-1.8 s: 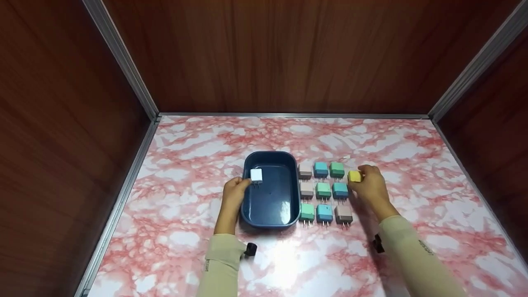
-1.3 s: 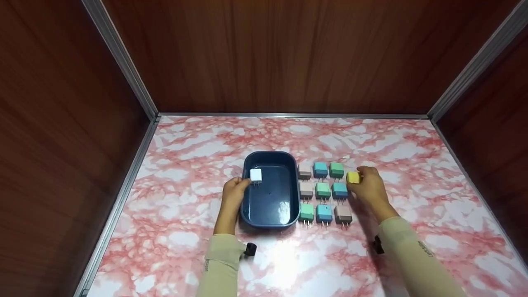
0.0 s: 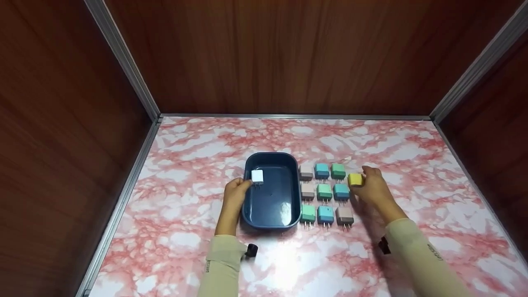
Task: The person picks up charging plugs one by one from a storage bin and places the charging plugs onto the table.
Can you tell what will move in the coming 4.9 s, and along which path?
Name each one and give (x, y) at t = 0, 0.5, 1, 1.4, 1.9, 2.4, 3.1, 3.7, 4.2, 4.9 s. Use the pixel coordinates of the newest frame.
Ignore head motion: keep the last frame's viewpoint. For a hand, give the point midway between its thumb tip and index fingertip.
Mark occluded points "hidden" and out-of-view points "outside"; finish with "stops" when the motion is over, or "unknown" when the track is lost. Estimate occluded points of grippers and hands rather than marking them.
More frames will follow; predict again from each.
right hand: (361, 174) (362, 171) (357, 162) (348, 159) (325, 157) (297, 160) (278, 166) (269, 170) (265, 174) (261, 175)

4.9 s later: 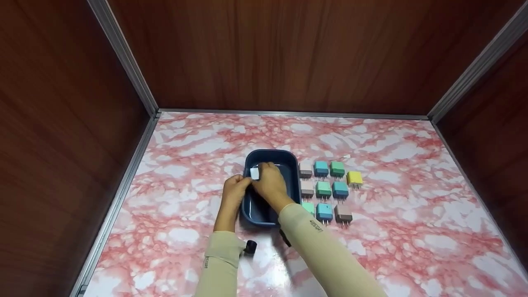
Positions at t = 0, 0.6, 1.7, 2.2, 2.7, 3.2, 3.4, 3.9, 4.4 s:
white charging plug: (255, 173) (255, 174) (259, 176) (261, 177) (265, 179) (272, 179) (275, 179) (279, 179) (284, 180)
right hand: (261, 172) (261, 170) (264, 174) (266, 176) (270, 175) (276, 175) (278, 175) (282, 176) (287, 177)

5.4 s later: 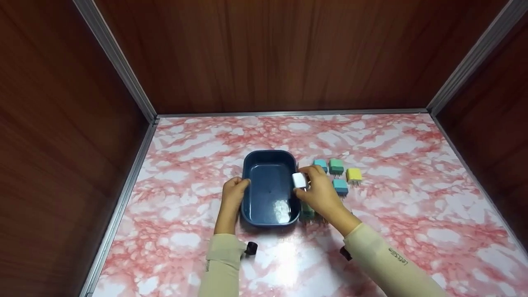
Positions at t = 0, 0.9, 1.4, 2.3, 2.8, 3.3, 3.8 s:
white charging plug: (299, 180) (325, 179) (336, 182) (350, 185) (356, 188) (359, 191) (358, 195)
right hand: (301, 177) (326, 176) (338, 178) (352, 181) (359, 185) (360, 188) (362, 191)

